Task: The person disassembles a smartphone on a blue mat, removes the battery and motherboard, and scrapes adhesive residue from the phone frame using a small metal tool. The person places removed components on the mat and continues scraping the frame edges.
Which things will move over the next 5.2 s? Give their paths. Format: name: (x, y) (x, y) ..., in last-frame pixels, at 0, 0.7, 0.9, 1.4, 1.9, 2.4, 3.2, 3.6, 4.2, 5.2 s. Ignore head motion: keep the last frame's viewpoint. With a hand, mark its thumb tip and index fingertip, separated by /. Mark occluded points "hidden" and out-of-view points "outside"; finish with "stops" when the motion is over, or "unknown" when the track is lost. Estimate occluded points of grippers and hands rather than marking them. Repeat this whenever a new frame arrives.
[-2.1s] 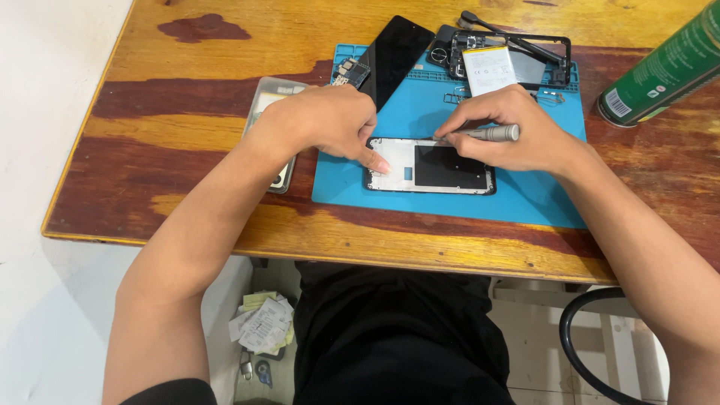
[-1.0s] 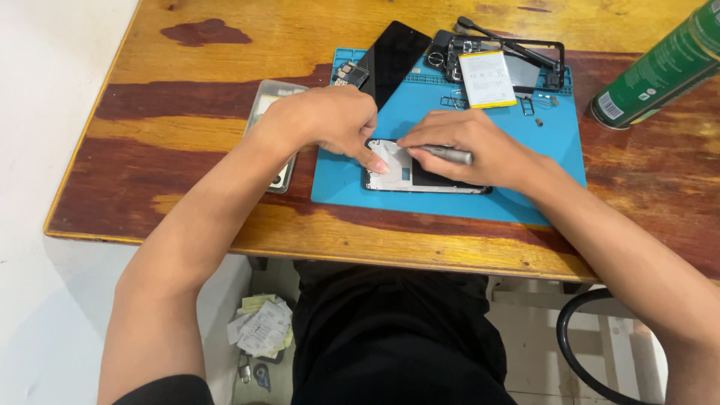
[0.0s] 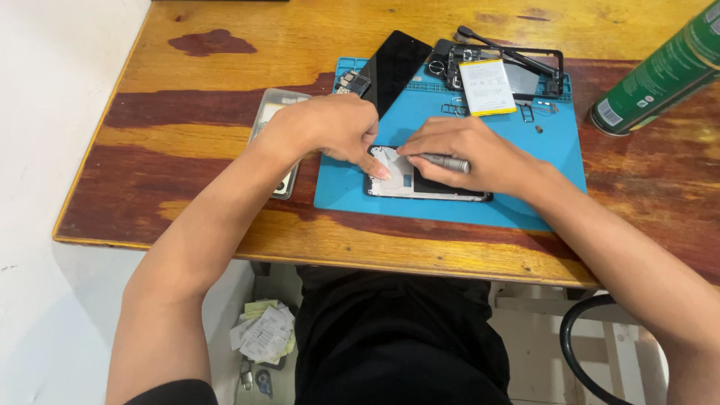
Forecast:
silver metal scraping tool: (438, 161) (442, 158) (438, 161) (454, 155) (476, 146) (484, 143) (503, 138) (519, 134) stops
left hand: (378, 184)/(346, 153) (377, 182)/(343, 152) (377, 183)/(344, 154) (377, 182)/(345, 153) (377, 182)/(344, 154) (376, 182)/(344, 155) (376, 181)/(344, 155) (377, 181)/(343, 153) (382, 174)/(358, 138) (442, 204)/(461, 178)
right hand: (412, 166)/(398, 155) (419, 168)/(407, 156) (416, 169)/(404, 155) (432, 164)/(421, 152) (452, 160)/(442, 149) (457, 158)/(449, 148) (476, 153)/(466, 145) (495, 151)/(486, 141) (493, 148)/(490, 144) (498, 151)/(486, 145)

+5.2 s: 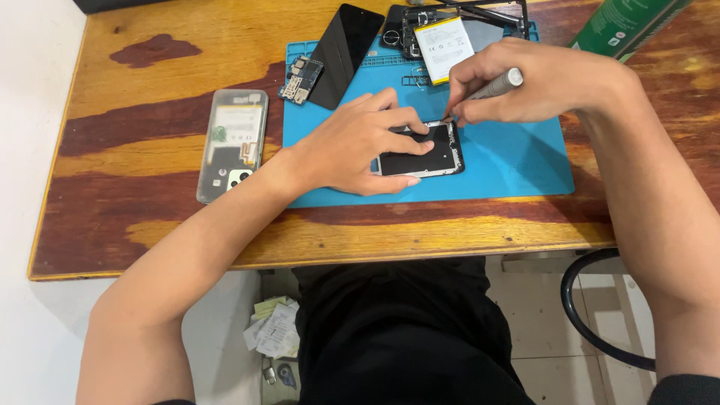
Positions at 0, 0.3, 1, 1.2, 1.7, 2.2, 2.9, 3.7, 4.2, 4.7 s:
silver and black phone frame: (402, 152) (402, 154) (400, 153) (400, 155) (400, 154) (400, 156) (394, 166) (397, 178) stops
silver metal scraping tool: (487, 93) (489, 89) (488, 89) (488, 91) (489, 91) (485, 101) (484, 89) (449, 102) stops
left hand: (409, 184)/(425, 153) (409, 185)/(426, 153) (409, 186)/(425, 152) (408, 186)/(425, 153) (407, 187)/(426, 153) (406, 186)/(426, 153) (415, 194)/(417, 149) (395, 154)/(358, 104) (395, 170)/(345, 143) (398, 166)/(359, 127)
right hand: (462, 117)/(450, 112) (463, 116)/(451, 112) (463, 118)/(451, 112) (462, 117)/(450, 113) (461, 116)/(452, 113) (461, 119)/(457, 114) (459, 104)/(458, 100) (441, 113)/(415, 98) (427, 121)/(408, 105) (432, 118)/(410, 104)

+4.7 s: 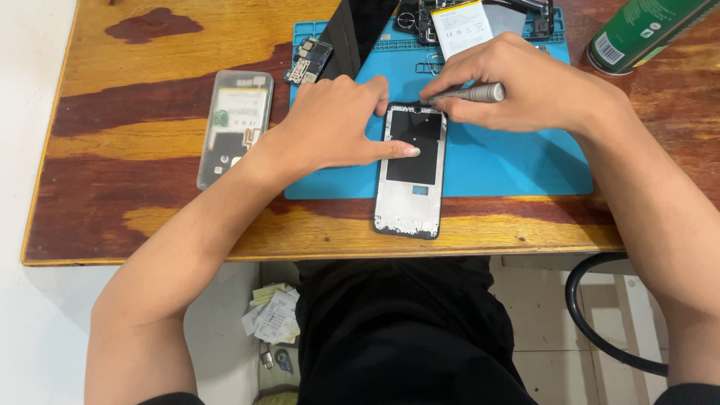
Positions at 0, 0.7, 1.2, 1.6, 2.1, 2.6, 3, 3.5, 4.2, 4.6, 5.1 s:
silver metal scraping tool: (466, 94) (469, 84) (463, 88) (469, 85) (460, 91) (463, 90) (451, 101) (438, 113) stops
left hand: (411, 157)/(372, 115) (407, 156)/(372, 115) (408, 157)/(372, 115) (406, 158)/(371, 116) (406, 158)/(371, 117) (405, 161)/(369, 121) (409, 161)/(373, 100) (404, 160)/(376, 103) (405, 160)/(375, 105) (374, 208)/(374, 106) (374, 208)/(372, 109)
right hand: (451, 108)/(429, 93) (456, 99)/(428, 90) (451, 103)/(427, 91) (454, 101)/(429, 90) (446, 107)/(421, 93) (443, 108)/(420, 94) (430, 114)/(410, 97) (418, 124)/(398, 107) stops

